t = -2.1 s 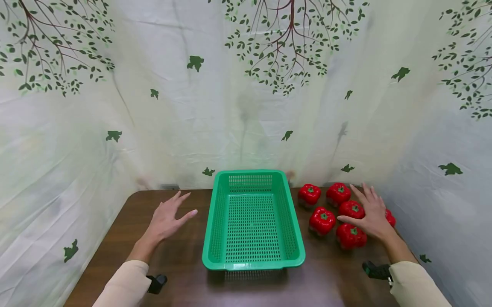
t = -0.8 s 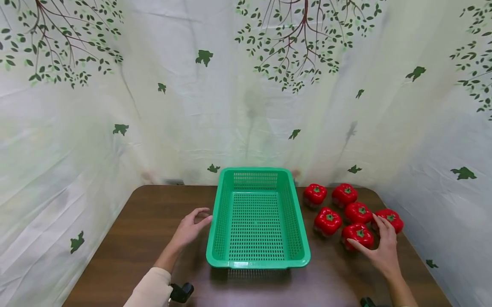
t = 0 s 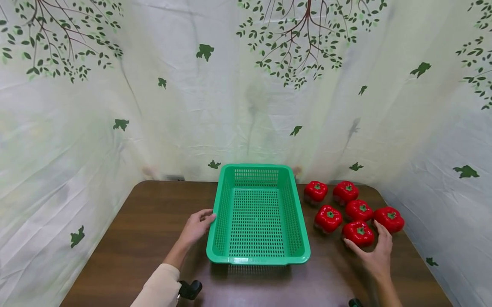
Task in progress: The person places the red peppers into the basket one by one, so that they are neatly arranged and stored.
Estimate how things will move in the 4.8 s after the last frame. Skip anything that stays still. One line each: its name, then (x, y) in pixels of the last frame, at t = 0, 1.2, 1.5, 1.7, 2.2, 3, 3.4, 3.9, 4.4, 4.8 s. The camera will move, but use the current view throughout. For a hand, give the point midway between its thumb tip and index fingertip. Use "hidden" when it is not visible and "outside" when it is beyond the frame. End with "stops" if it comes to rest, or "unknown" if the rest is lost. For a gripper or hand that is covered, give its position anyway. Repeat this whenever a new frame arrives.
red bell pepper: (357, 234) (357, 233) (358, 233) (358, 233) (359, 233) (362, 229) (364, 225) (361, 217) (353, 208) (340, 202)
right hand: (354, 230) (353, 230) (353, 230) (352, 231) (354, 232) (358, 227) (360, 224) (358, 217) (350, 209) (337, 201)

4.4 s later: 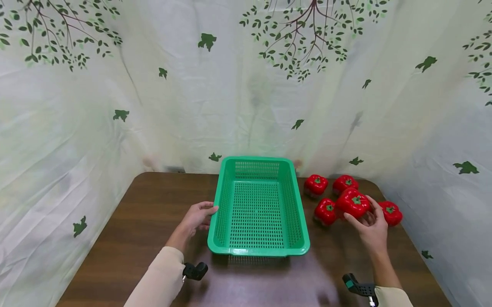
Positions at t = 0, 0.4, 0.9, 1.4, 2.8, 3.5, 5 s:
red bell pepper: (353, 203) (341, 196) (324, 187) (307, 180) (268, 178) (249, 177) (239, 178)
right hand: (350, 203) (338, 195) (322, 186) (303, 179) (263, 175) (245, 175) (235, 176)

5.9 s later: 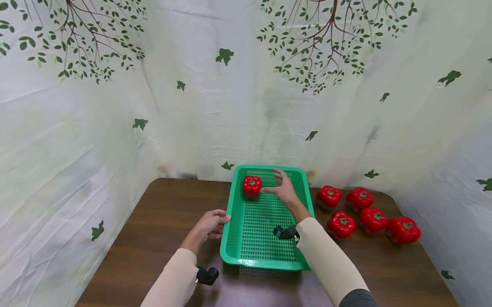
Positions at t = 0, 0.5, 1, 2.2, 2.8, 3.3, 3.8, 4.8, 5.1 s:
red bell pepper: (341, 225) (341, 225) (341, 225) (341, 225) (342, 225) (342, 225) (341, 225) (339, 210) (338, 205)
right hand: (261, 178) (275, 184) (292, 189) (335, 211) (335, 218) (337, 222) (336, 222) (335, 205) (334, 201)

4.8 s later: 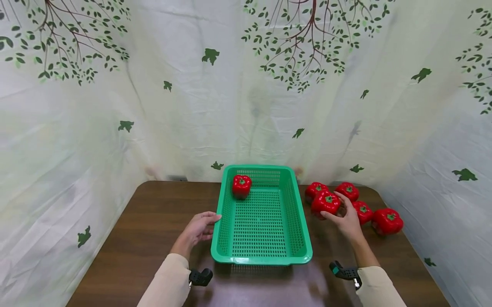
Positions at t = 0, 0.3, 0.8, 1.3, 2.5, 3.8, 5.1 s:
red bell pepper: (326, 204) (324, 199) (316, 194) (303, 189) (268, 192) (247, 198) (239, 202)
right hand: (322, 200) (320, 196) (312, 191) (300, 187) (262, 190) (241, 197) (234, 200)

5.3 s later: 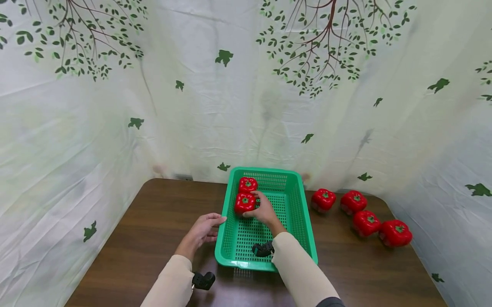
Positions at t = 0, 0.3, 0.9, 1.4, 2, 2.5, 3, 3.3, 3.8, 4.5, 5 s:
right hand: (240, 202) (242, 202) (253, 201) (266, 202) (292, 198) (311, 196) (322, 194) (324, 193) (321, 193) (317, 194) (317, 195)

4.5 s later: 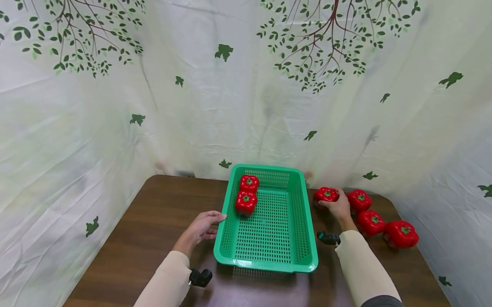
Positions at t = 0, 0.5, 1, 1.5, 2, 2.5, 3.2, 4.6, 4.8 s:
red bell pepper: (326, 197) (328, 198) (329, 198) (329, 200) (331, 199) (330, 197) (315, 199) (267, 210) (263, 212)
right hand: (320, 194) (320, 194) (322, 193) (323, 195) (325, 193) (322, 191) (308, 193) (259, 205) (256, 206)

